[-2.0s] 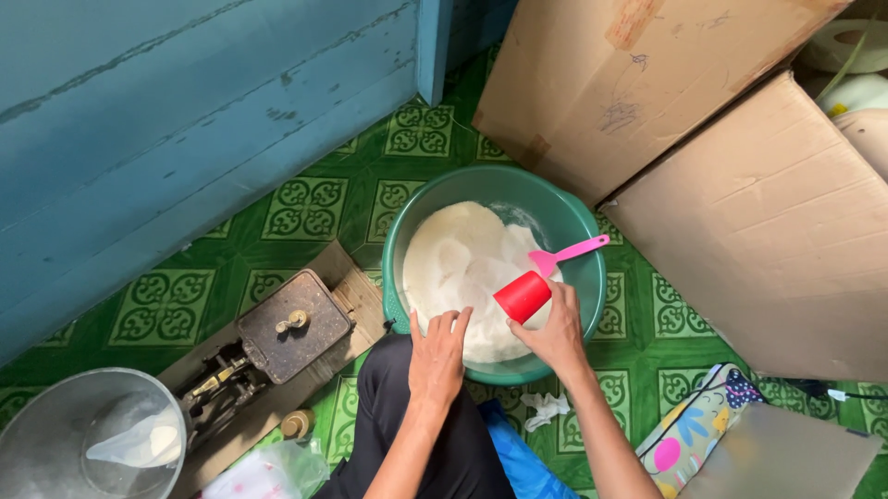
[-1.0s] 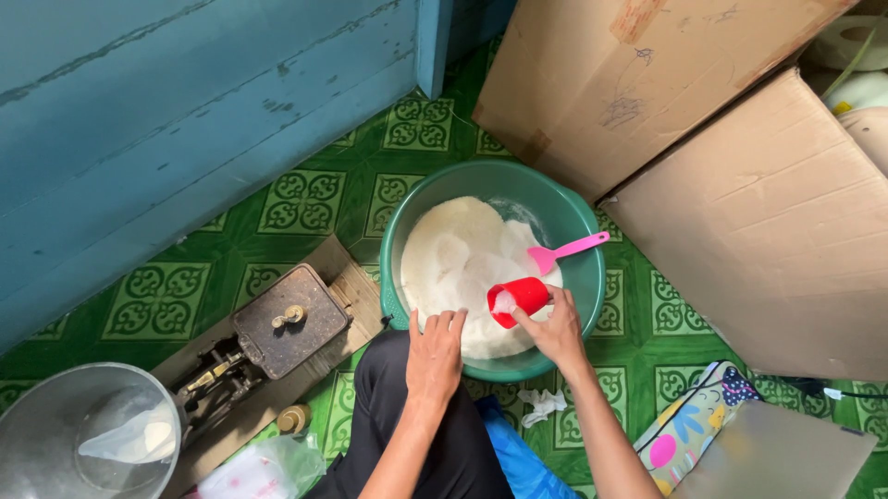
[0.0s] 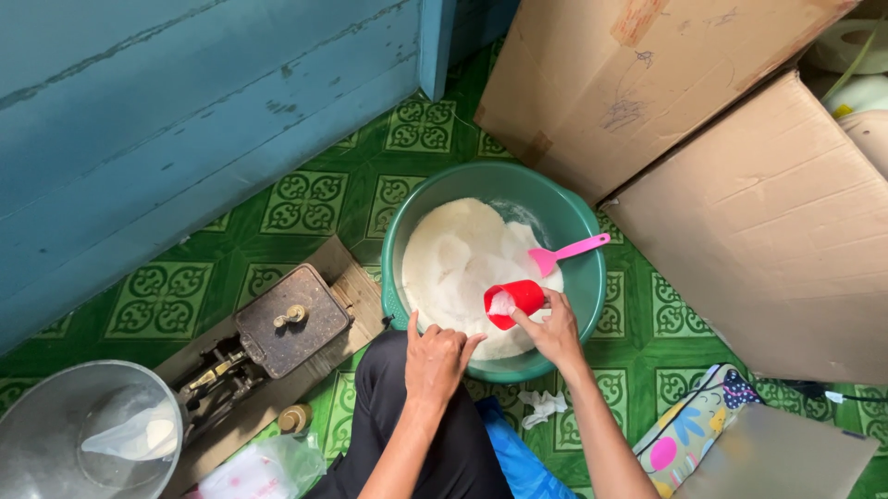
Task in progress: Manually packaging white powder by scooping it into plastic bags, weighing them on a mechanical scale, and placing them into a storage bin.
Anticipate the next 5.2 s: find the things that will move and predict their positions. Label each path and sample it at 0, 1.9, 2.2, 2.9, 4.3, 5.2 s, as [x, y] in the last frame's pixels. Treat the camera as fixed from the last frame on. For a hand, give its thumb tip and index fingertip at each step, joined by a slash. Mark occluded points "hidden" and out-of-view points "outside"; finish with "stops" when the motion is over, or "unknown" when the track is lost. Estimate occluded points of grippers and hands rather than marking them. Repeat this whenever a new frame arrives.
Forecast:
red plastic cup: [515, 304] [249, 342] [200, 366] [196, 367] [131, 384] [114, 392]
small clear plastic bag of white powder: [137, 435] [137, 435] [137, 435] [169, 402] [130, 434] [123, 444]
right hand: [511, 314]/[536, 293] [242, 356]/[280, 309] [188, 380]/[232, 333] [177, 387]/[229, 334] [134, 427]/[156, 339] [132, 436]/[125, 352]

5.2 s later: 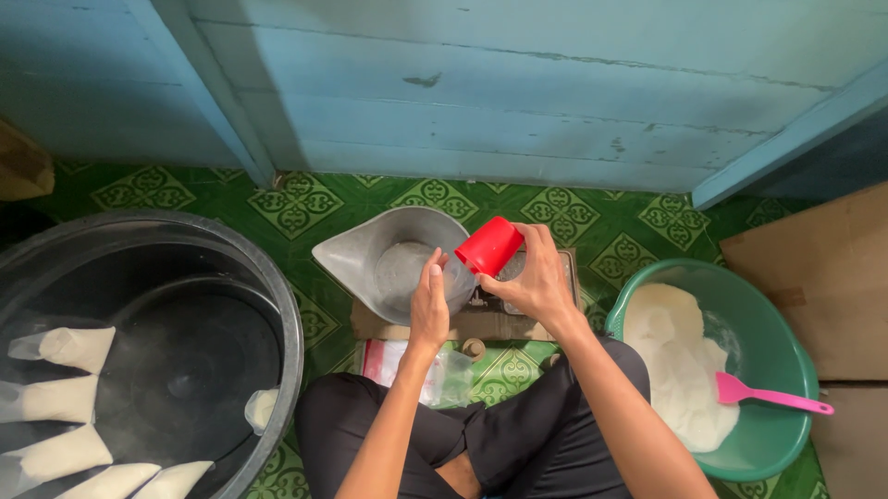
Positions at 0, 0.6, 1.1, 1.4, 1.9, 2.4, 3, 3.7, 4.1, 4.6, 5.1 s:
left hand: [434, 269]/[440, 249] [430, 267]/[438, 248] [425, 266]/[436, 248] [424, 267]/[435, 248] [422, 266]/[433, 247] [421, 265]/[432, 247] stops

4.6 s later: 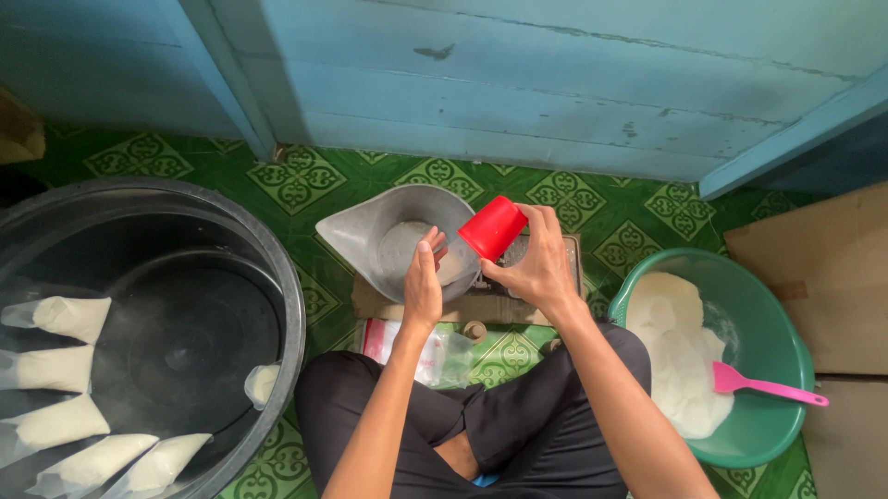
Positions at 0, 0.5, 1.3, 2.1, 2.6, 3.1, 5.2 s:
red plastic cup: [493, 227] [494, 226] [489, 228] [490, 228] [500, 234] [625, 267] [692, 367]
left hand: [422, 244]/[436, 228] [422, 243]/[436, 228] [420, 243]/[437, 230] [420, 242]/[437, 229] [413, 259]/[428, 236] [575, 393]/[562, 361] unknown
right hand: [483, 263]/[516, 207] [483, 262]/[517, 206] [479, 262]/[513, 205] [482, 264]/[515, 205] [500, 250]/[530, 224] [651, 282]/[651, 262] [664, 303]/[685, 279]

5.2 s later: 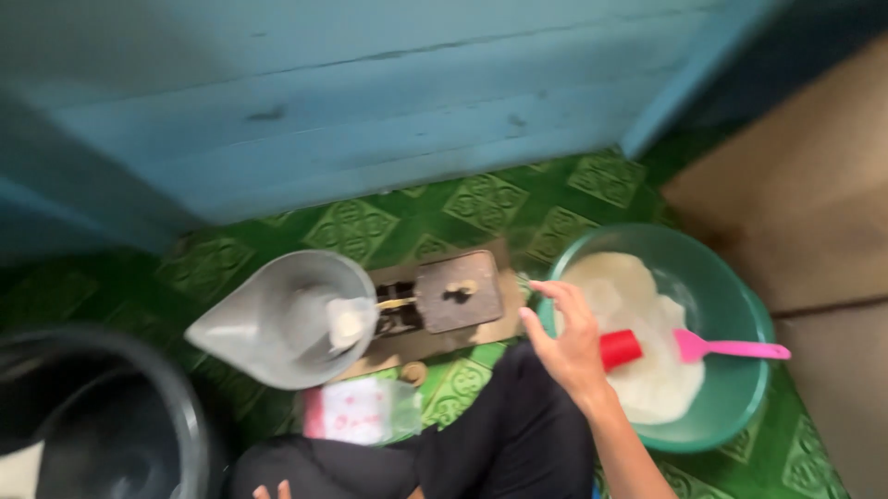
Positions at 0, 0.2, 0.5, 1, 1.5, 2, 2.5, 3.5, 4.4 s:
small clear plastic bag of white powder: [350, 323] [350, 323] [342, 328] [346, 326] [580, 288] [494, 371] [422, 350] [330, 349] [346, 322]
right hand: [519, 314]/[530, 285] [406, 332]/[404, 302] [338, 327]/[333, 303] [313, 321]/[307, 317] [614, 256]/outside [551, 420]/[531, 401] [432, 344]/[427, 340] [302, 349]/[290, 341] [340, 313]/[335, 304]

